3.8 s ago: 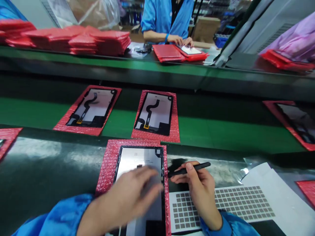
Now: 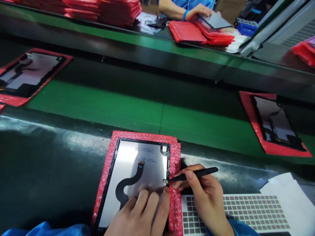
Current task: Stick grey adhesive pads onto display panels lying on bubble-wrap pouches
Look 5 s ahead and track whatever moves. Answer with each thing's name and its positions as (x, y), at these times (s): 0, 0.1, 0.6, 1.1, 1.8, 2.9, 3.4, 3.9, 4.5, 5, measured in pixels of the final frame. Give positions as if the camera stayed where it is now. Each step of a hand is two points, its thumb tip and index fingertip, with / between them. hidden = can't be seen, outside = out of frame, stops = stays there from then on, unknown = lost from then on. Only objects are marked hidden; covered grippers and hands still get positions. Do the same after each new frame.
black tweezers: (194, 174) (194, 175) (195, 174) outside outside outside (137, 159) (141, 158) (141, 156) (218, 196)
small grey adhesive pad: hidden hidden hidden hidden hidden outside (112, 167) (117, 164) (118, 163) (115, 165)
left hand: (168, 223)/(167, 189) (169, 223)/(166, 189) (170, 223)/(165, 182) outside/(176, 203) outside outside (134, 205)/(144, 191) (146, 203)/(155, 196) (122, 206)/(139, 195) (108, 170)/(105, 178)
right hand: (186, 169)/(182, 173) (185, 169)/(182, 174) (186, 169)/(183, 173) outside outside outside (125, 155)/(128, 159) (131, 152)/(130, 159) (131, 152)/(131, 155) (207, 185)/(198, 183)

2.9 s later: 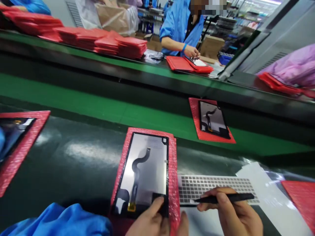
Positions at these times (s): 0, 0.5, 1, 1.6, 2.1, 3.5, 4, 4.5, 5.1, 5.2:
black tweezers: (224, 198) (147, 142) (149, 143) (149, 142) (197, 161) (243, 185) (251, 198) (195, 181) (189, 169) (200, 170)
display panel on red bubble-wrap pouch: (144, 174) (144, 174) (144, 174) (144, 174) (145, 168) (113, 100) stops
display panel on red bubble-wrap pouch: (213, 119) (213, 119) (213, 119) (213, 119) (213, 119) (172, 113) (178, 119) (157, 175) (155, 172) (154, 173)
small grey adhesive pad: (192, 201) (130, 149) (131, 150) (132, 149) (130, 150) hidden hidden hidden hidden hidden
left hand: (168, 223)/(179, 214) (142, 182)/(149, 171) (150, 187)/(157, 180) (134, 181)/(146, 174) (126, 152)/(123, 159) (163, 110)/(159, 109) (170, 112)/(167, 111) (134, 180)/(130, 154) (142, 190)/(136, 157) (141, 188)/(136, 157)
right hand: (218, 191)/(209, 193) (140, 139)/(140, 144) (142, 140)/(141, 146) (142, 139)/(141, 143) (190, 154)/(187, 158) (238, 177)/(225, 175) (261, 190)/(237, 188) (182, 178)/(182, 180) (174, 167)/(179, 172) (186, 167)/(188, 171)

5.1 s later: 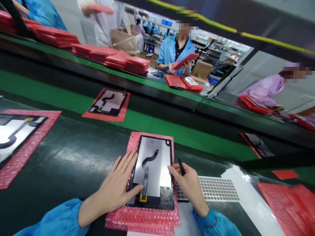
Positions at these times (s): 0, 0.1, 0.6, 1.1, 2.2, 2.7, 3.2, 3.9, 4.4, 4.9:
black tweezers: (182, 168) (190, 168) (231, 215) (238, 235) (237, 234) (241, 233) (202, 174) (157, 143) (157, 147) (156, 145)
small grey adhesive pad: hidden hidden hidden hidden hidden (215, 235) (183, 179) (141, 147) (140, 151) (139, 150)
left hand: (142, 186)/(138, 155) (140, 184)/(138, 156) (170, 231)/(177, 203) outside outside outside unknown
right hand: (170, 166)/(173, 171) (180, 165)/(181, 170) (227, 210)/(218, 211) (232, 233)/(225, 230) (231, 231)/(225, 230) (235, 229)/(229, 228) (201, 171)/(196, 172) (151, 140)/(153, 143) (152, 145)/(152, 148) (151, 144)/(151, 146)

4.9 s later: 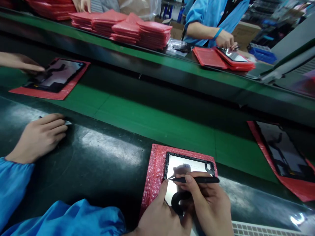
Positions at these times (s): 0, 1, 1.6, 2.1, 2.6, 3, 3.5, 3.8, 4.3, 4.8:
black tweezers: (195, 180) outside outside outside (257, 216) (246, 200) (243, 198) (243, 198) (246, 198) (250, 199)
display panel on red bubble-wrap pouch: (186, 193) (186, 193) (186, 193) (186, 193) (186, 193) (186, 193) (186, 193) (186, 193) (186, 193) (188, 222)
small grey adhesive pad: hidden hidden hidden hidden (225, 222) (217, 204) (217, 205) (217, 204) (208, 200) (218, 205)
left hand: (95, 157)/(112, 148) outside/(194, 215) outside outside unknown
right hand: (186, 175)/(185, 176) (292, 235)/(282, 224) outside outside (252, 215)/(244, 212) (241, 199)/(234, 196) (237, 196)/(231, 193) (236, 196)/(232, 194) (243, 196)/(236, 193) (253, 198)/(237, 190)

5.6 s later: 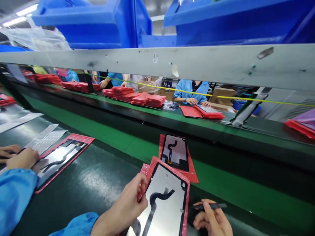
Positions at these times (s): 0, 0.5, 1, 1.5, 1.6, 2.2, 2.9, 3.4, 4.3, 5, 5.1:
black tweezers: (210, 206) (211, 207) (213, 208) (215, 208) (218, 208) (218, 211) outside outside (197, 197) stops
display panel on red bubble-wrap pouch: (161, 203) (133, 138) (127, 141) (127, 141) (127, 141) (127, 141) (127, 141) (127, 141) (127, 141) (127, 141) hidden
display panel on red bubble-wrap pouch: (175, 153) (175, 153) (163, 149) (167, 149) (162, 164) (154, 212) (151, 213) stops
left hand: (141, 196)/(144, 187) (130, 130)/(128, 128) (157, 145)/(154, 144) (158, 142)/(157, 141) (152, 156)/(150, 151) (142, 213)/(141, 191) outside outside outside/(177, 222) (174, 234)/(177, 212) (174, 234)/(177, 213)

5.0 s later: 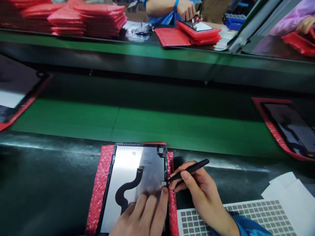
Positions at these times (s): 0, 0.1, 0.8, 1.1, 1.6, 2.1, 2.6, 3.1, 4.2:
black tweezers: (189, 170) (189, 170) (189, 170) (189, 170) (280, 229) outside outside outside (151, 180)
small grey adhesive pad: (164, 184) (164, 183) (164, 183) (163, 181) (161, 179) (159, 178) (159, 178) (159, 178) hidden
small grey adhesive pad: hidden hidden hidden hidden hidden hidden hidden outside (115, 196)
right hand: (182, 171)/(179, 170) (183, 171)/(179, 170) (182, 170)/(178, 169) (183, 170)/(179, 169) (259, 226)/(247, 213) outside outside outside (136, 183)/(139, 178)

